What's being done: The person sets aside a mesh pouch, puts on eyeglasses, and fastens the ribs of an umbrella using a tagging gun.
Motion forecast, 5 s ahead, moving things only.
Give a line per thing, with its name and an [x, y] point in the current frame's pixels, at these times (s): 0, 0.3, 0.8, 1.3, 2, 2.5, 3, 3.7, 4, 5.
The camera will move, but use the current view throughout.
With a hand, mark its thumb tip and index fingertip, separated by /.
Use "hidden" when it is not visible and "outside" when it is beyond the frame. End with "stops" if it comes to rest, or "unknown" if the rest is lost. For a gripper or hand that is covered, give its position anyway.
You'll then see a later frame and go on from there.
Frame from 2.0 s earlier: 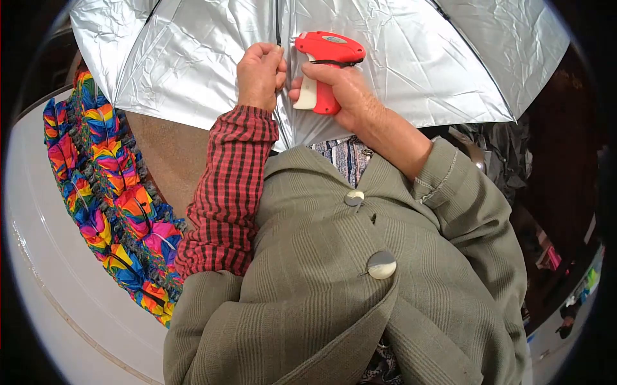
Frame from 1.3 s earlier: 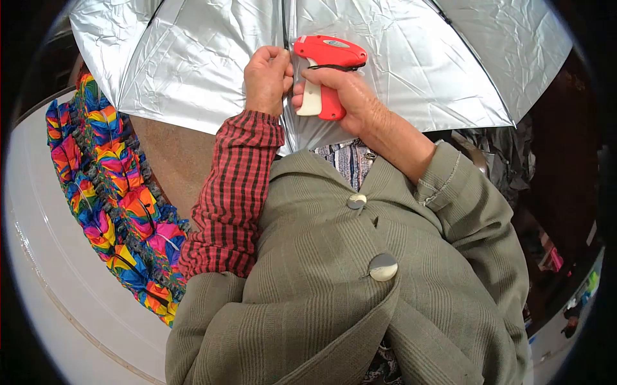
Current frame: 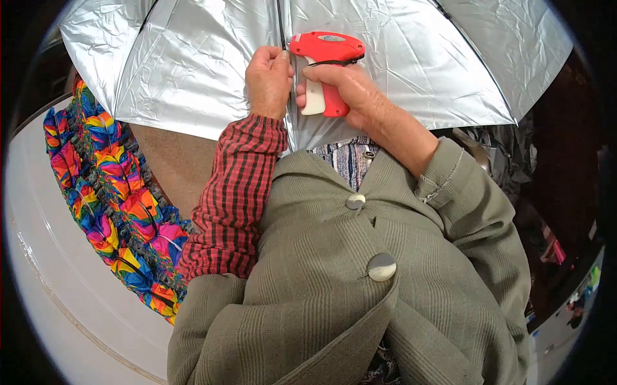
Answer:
open silver-lined umbrella: [299, 40] [298, 40] [304, 41] [312, 9] outside outside outside outside outside outside
red tagging gun: [326, 64] [326, 63] [330, 64] [334, 60] outside outside outside outside outside [370, 56]
left hand: [285, 52]/[287, 55] [283, 53]/[284, 55] [290, 57]/[290, 59] [294, 58]/[296, 62] outside outside outside outside outside outside
right hand: [307, 72]/[302, 72] [309, 70]/[301, 72] [311, 76]/[308, 76] [313, 67]/[313, 74] outside outside outside outside outside [368, 45]/[352, 66]

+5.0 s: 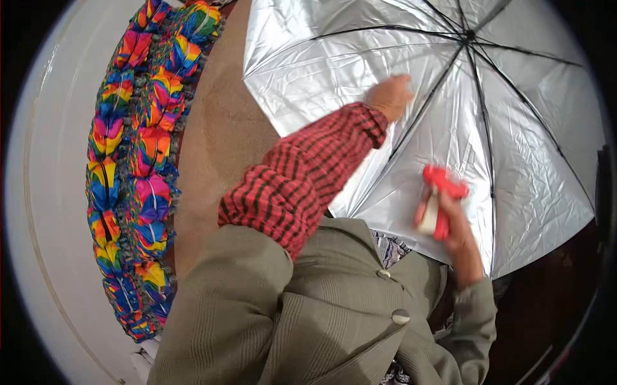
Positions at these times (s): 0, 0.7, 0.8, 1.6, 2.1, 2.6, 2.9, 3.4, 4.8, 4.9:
open silver-lined umbrella: [439, 96] [433, 115] [428, 116] [417, 149] [414, 152] [412, 154] [413, 155] [417, 152] [441, 135] [441, 136]
red tagging gun: [442, 194] [514, 199] [533, 213] [465, 194] [418, 180] [416, 181] [417, 182] [419, 177] [464, 125] [464, 125]
left hand: [404, 92]/[402, 78] [339, 86]/[328, 74] [345, 90]/[334, 79] [402, 151]/[401, 149] [399, 149]/[399, 148] [399, 150]/[398, 149] [399, 151]/[398, 149] [399, 157]/[398, 156] [440, 105]/[440, 96] [440, 106]/[441, 97]
right hand: [446, 189]/[427, 192] [506, 190]/[501, 178] [528, 199]/[525, 186] [463, 193]/[455, 179] [409, 174]/[401, 171] [404, 179]/[396, 175] [405, 179]/[397, 175] [409, 171]/[402, 170] [455, 115]/[449, 113] [455, 115]/[449, 113]

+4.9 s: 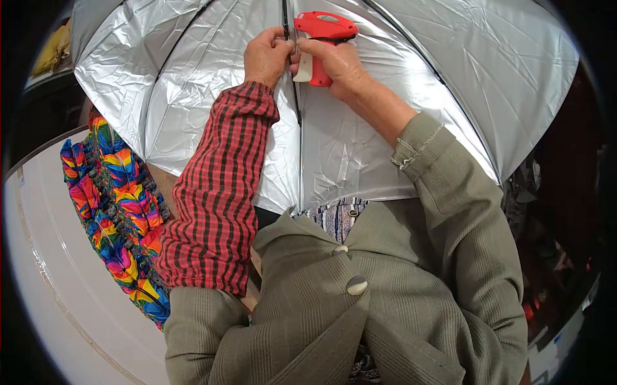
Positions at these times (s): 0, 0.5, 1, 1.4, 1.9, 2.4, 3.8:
open silver-lined umbrella: [313, 72] [314, 72] [315, 72] [316, 69] [292, 58] [247, 47] [250, 50]
red tagging gun: [322, 40] [324, 37] [326, 34] [324, 30] [299, 24] [352, 158] [387, 95]
left hand: [290, 44]/[286, 33] [291, 42]/[287, 33] [290, 42]/[289, 32] [290, 41]/[288, 31] [274, 39]/[271, 30] [208, 77]/[195, 71] [189, 115]/[172, 114]
right hand: [300, 44]/[299, 44] [307, 34]/[302, 38] [310, 30]/[305, 38] [308, 25]/[303, 35] [285, 24]/[282, 33] [349, 148]/[344, 160] [387, 89]/[368, 86]

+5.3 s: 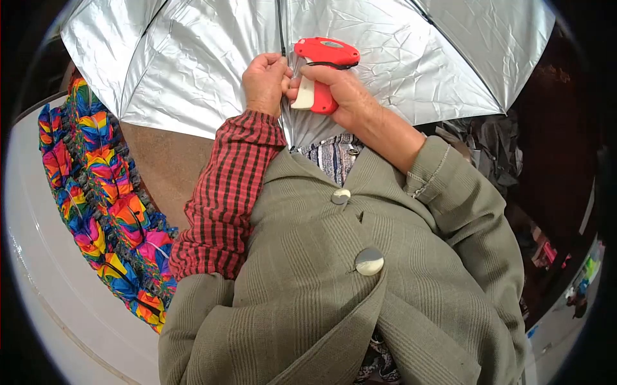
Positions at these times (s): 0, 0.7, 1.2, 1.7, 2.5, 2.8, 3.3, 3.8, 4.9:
open silver-lined umbrella: [299, 42] [297, 47] [296, 49] [300, 46] [307, 4] outside outside outside [312, 9]
red tagging gun: [323, 66] [319, 71] [320, 71] [319, 66] [328, 68] outside outside outside outside
left hand: [284, 58]/[284, 58] [283, 59]/[284, 58] [282, 59]/[281, 58] [286, 58]/[286, 58] [288, 60]/[289, 58] [273, 39]/[273, 38] outside stops
right hand: [306, 69]/[300, 71] [302, 78]/[296, 79] [304, 78]/[296, 80] [303, 73]/[296, 76] [312, 67]/[308, 73] outside outside outside outside

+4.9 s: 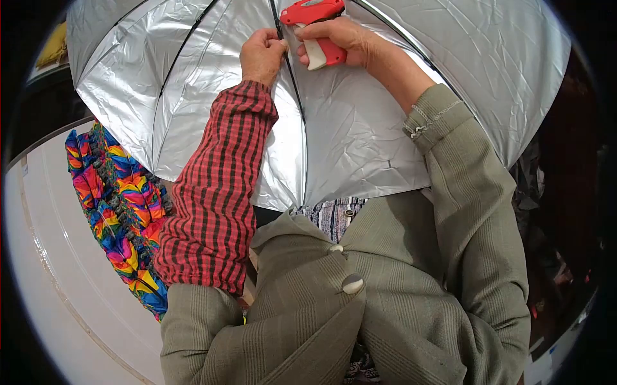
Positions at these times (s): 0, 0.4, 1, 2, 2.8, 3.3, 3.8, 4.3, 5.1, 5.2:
open silver-lined umbrella: [308, 73] [309, 75] [262, 43] [280, 88] [301, 108] [299, 116] [298, 119] [302, 120] [303, 82] [303, 82]
red tagging gun: [316, 26] [310, 27] [343, 145] [514, 67] [493, 137] [328, 143] [325, 147] [328, 146] [346, 105] [338, 68]
left hand: [285, 43]/[281, 38] [286, 41]/[282, 38] [229, 59]/[215, 53] [241, 124]/[228, 123] [297, 120]/[300, 121] [294, 124]/[298, 126] [292, 123]/[297, 124] [295, 123]/[299, 125] [289, 110]/[286, 109] [285, 76]/[281, 74]
right hand: [298, 34]/[296, 36] [291, 33]/[294, 37] [342, 139]/[339, 149] [486, 46]/[473, 33] [441, 119]/[443, 94] [311, 147]/[308, 145] [310, 158]/[304, 154] [311, 155]/[305, 152] [323, 110]/[324, 113] [315, 73]/[316, 75]

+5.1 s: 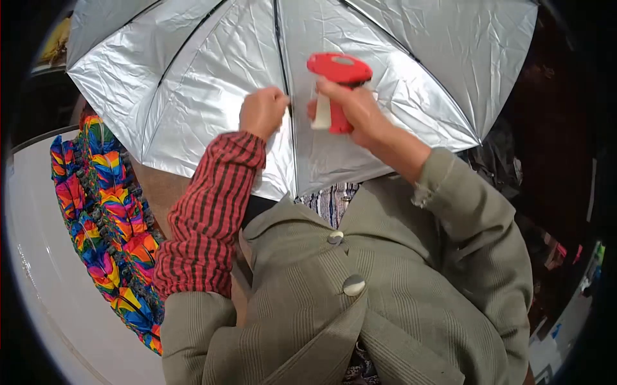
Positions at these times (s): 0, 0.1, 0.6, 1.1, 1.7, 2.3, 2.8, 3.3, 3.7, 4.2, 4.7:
open silver-lined umbrella: [301, 65] [301, 65] [303, 54] [302, 55] [302, 57] [304, 54] [305, 50] [301, 47] [303, 46] stops
red tagging gun: [336, 83] [329, 53] [309, 38] [311, 34] [313, 30] [314, 26] [313, 22] [313, 16] stops
left hand: [283, 97]/[280, 97] [281, 66]/[277, 66] [285, 44]/[280, 45] [283, 44]/[280, 44] [282, 44]/[279, 45] [283, 42]/[280, 44] [284, 39]/[283, 41] [285, 37]/[283, 38] stops
right hand: [317, 85]/[317, 92] [312, 55]/[310, 61] [292, 39]/[290, 43] [297, 34]/[291, 40] [301, 27]/[294, 37] [303, 22]/[295, 33] [300, 19]/[294, 29] [298, 20]/[295, 25] [298, 22]/[297, 26] [297, 14]/[295, 22] [296, 17]/[294, 24]

